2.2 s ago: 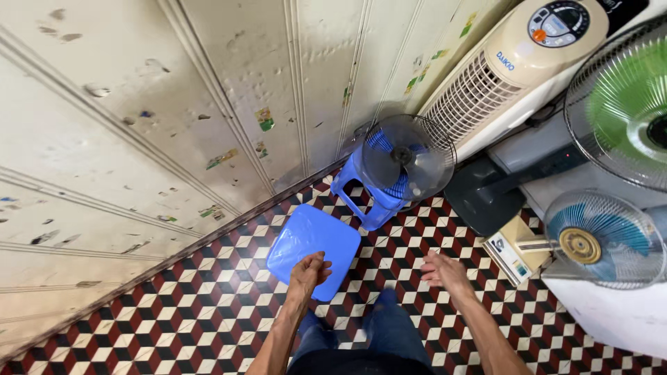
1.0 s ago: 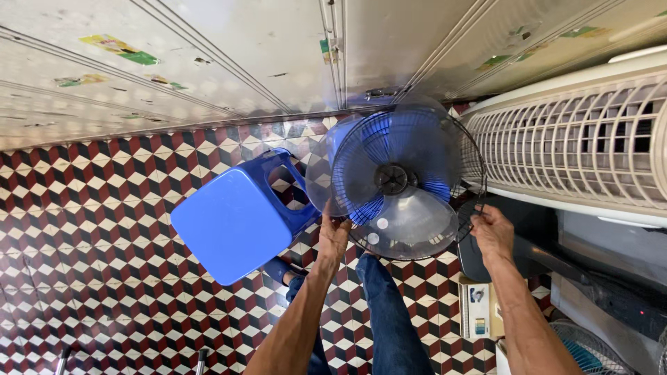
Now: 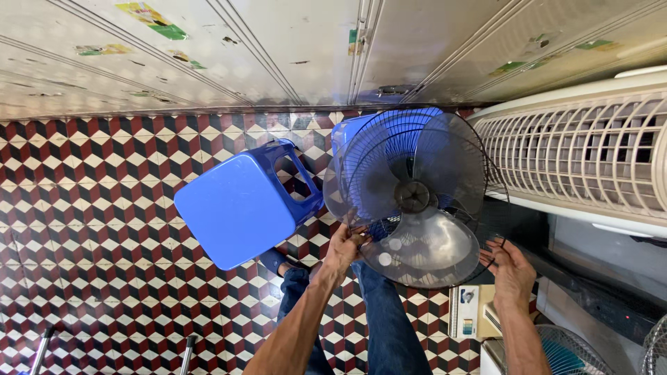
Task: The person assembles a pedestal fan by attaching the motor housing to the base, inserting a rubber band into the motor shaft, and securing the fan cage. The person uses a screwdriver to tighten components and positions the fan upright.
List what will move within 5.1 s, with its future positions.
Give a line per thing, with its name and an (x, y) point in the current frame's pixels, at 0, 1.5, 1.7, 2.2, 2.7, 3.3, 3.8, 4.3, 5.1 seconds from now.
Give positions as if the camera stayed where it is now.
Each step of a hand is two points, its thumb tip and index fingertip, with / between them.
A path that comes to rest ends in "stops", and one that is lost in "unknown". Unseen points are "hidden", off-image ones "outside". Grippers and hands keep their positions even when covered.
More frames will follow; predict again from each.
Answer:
black wire rear fan guard: (422, 196) (283, 236) (252, 235) (234, 223) (204, 227) (160, 257) (72, 312) (79, 293) (136, 277)
smoky translucent fan blade: (413, 196) (537, 219) (477, 195) (413, 158) (373, 163) stops
clear translucent fan blade: hidden (291, 231) (261, 231) (248, 219) (235, 215) (208, 205) (234, 187) (223, 196) (236, 206)
round black blade cap: hidden (241, 220) (208, 233) (198, 234) (186, 229) (162, 251) (76, 327) (92, 301) (126, 296)
left hand: (362, 233)/(362, 211) (234, 294)/(225, 264) (218, 304)/(206, 274) (224, 294)/(204, 277) (219, 289)/(199, 270) (195, 308)/(178, 291) (129, 367)/(108, 359) (141, 350)/(122, 339) (174, 346)/(153, 329)
right hand: (495, 244)/(493, 235) (507, 226)/(557, 215) (456, 207)/(496, 186) (399, 169)/(423, 140) (278, 225)/(272, 189) (210, 222)/(198, 189) (235, 201)/(225, 173) (225, 208)/(210, 182) (132, 313)/(133, 288)

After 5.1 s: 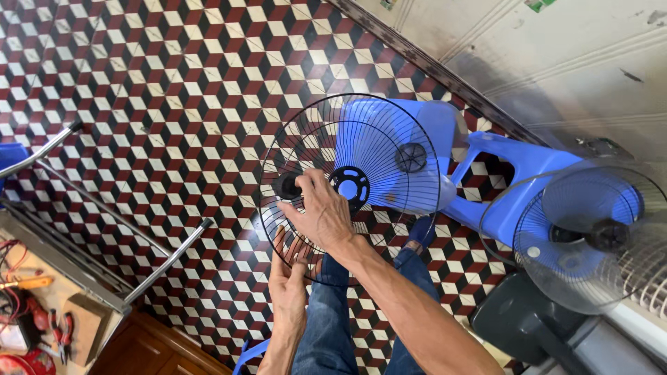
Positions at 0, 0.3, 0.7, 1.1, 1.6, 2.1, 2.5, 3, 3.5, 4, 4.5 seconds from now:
black wire rear fan guard: (348, 189) (339, 193) (272, 177) (369, 194) (431, 226) (429, 223) (276, 168) (285, 204) (305, 211) (312, 207) (326, 207)
smoky translucent fan blade: (608, 235) (608, 235) (608, 235) (608, 235) (617, 261) (614, 248) (442, 181) (419, 170) (422, 169) (420, 169) (405, 165)
round black blade cap: (288, 186) (334, 181) (411, 166) (420, 174) (420, 174) (420, 174) hidden hidden hidden hidden hidden
grey plastic locking ring: (571, 256) (571, 256) (571, 256) (571, 256) (571, 256) (571, 256) (571, 256) (571, 256) (571, 256) (571, 256) (568, 270)
left hand: (301, 261)/(282, 229) (291, 255)/(270, 230) (238, 258)/(211, 233) (309, 262)/(299, 227) (364, 268)/(363, 238) (361, 272)/(354, 243) (249, 269)/(233, 240) (251, 294)/(241, 268) (264, 296)/(257, 269) (270, 292)/(260, 263) (290, 293)/(274, 264)
right hand: (284, 206)/(302, 185) (325, 189)/(341, 173) (402, 169)/(424, 151) (556, 304)/(558, 303) (623, 313)/(642, 323) (608, 297)/(604, 287) (467, 229)/(460, 223) (445, 206)/(438, 203) (445, 202)/(439, 199) (450, 210)/(453, 197) (555, 259)/(599, 259)

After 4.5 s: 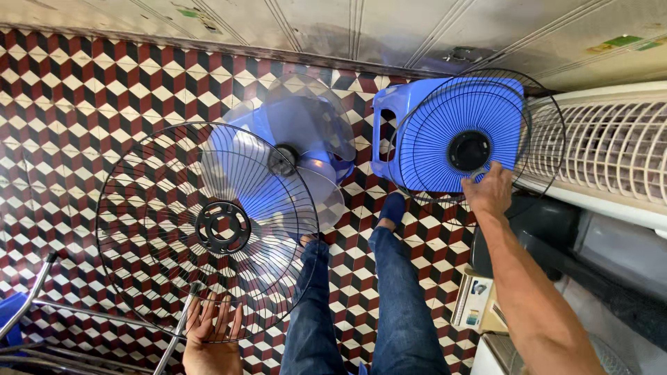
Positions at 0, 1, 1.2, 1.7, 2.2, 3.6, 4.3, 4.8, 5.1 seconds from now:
black wire rear fan guard: (222, 227) (8, 309) outside outside outside outside outside outside outside
grey plastic locking ring: (479, 177) (126, 236) outside outside outside outside outside outside outside
left hand: (207, 319)/(195, 298) outside outside outside outside outside outside outside outside
right hand: (461, 172)/(498, 153) (130, 188)/(141, 195) outside/(11, 262) outside outside outside outside outside outside

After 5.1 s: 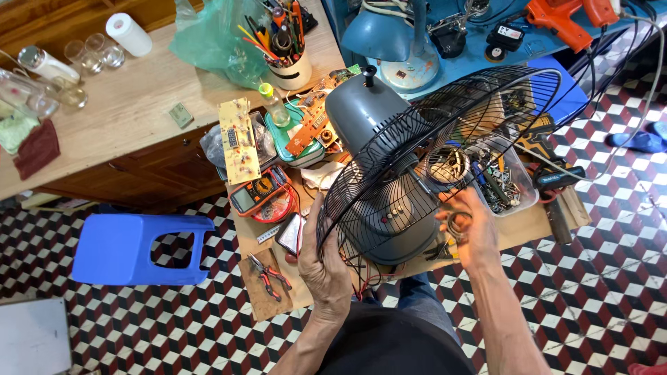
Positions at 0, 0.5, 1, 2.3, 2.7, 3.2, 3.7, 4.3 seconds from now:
grey plastic locking ring: (459, 224) (473, 208) (427, 183) (421, 164) (416, 162) (420, 159) stops
left hand: (332, 231)/(316, 199) (334, 227)/(321, 194) (341, 224)/(327, 188) (343, 217)/(325, 188) stops
right hand: (473, 195)/(454, 196) (465, 215)/(471, 199) (408, 194)/(439, 169) (438, 144)/(415, 184) (400, 170)/(434, 146) (448, 163)/(442, 155) (452, 168)/(450, 151) (452, 162)/(450, 149)

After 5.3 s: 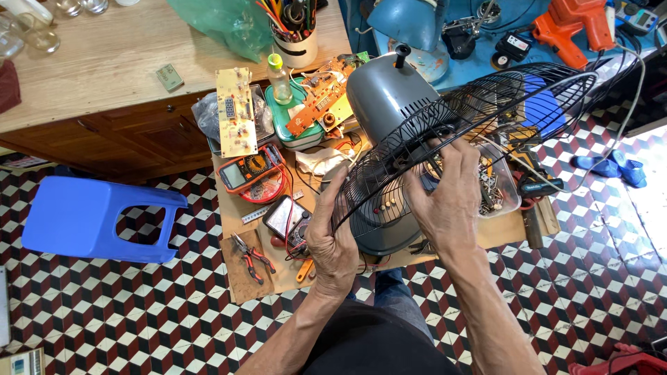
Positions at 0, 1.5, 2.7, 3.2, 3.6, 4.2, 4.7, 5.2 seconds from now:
grey plastic locking ring: (425, 155) (430, 153) (428, 153) (429, 154) (432, 151) (435, 150) (439, 150) hidden
left hand: (343, 203)/(343, 170) (351, 201)/(348, 169) (347, 201)/(345, 167) (347, 202)/(345, 167) (350, 205)/(348, 172) (356, 210)/(353, 175) (362, 259)/(348, 221) (397, 175)/(422, 164)
right hand: (421, 173)/(444, 148) (451, 142)/(443, 149) (456, 145)/(435, 155) (416, 158)/(445, 153) (427, 150)/(442, 149) (429, 151)/(444, 144) (434, 145)/(443, 149) (436, 154)/(438, 145)

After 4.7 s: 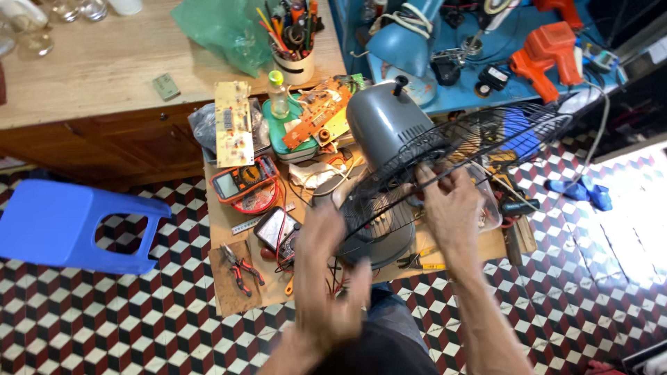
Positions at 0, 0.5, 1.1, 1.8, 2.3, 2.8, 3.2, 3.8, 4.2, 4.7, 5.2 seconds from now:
black wire rear fan guard: (423, 165) (415, 166) (423, 173) (409, 167) (382, 170) (403, 182) (415, 199) (409, 202) (407, 205) (398, 211) (387, 167)
grey plastic locking ring: (427, 170) hidden hidden hidden (386, 173) hidden hidden hidden hidden hidden (387, 173)
grey fan motor and stand: (391, 127) (388, 128) (391, 135) (384, 132) (365, 126) (379, 143) (391, 159) (385, 162) (386, 164) (385, 166) (372, 124)
left hand: (357, 269)/(345, 232) (388, 192)/(411, 183) (403, 224)/(401, 199) (389, 186)/(398, 184) (250, 126)/(279, 149) (372, 89)/(386, 94) (390, 102)/(405, 107) (381, 105)/(393, 106) (394, 110)/(396, 120) (409, 111)/(409, 104) (405, 72)/(401, 73)
right hand: (423, 165)/(431, 169) (424, 174)/(426, 165) (435, 194)/(423, 177) (414, 182)/(413, 175) (390, 182)/(395, 181) (402, 211)/(408, 199) (411, 233)/(415, 221) (404, 234)/(410, 221) (406, 248)/(403, 228) (394, 258)/(395, 240) (394, 224)/(403, 224)

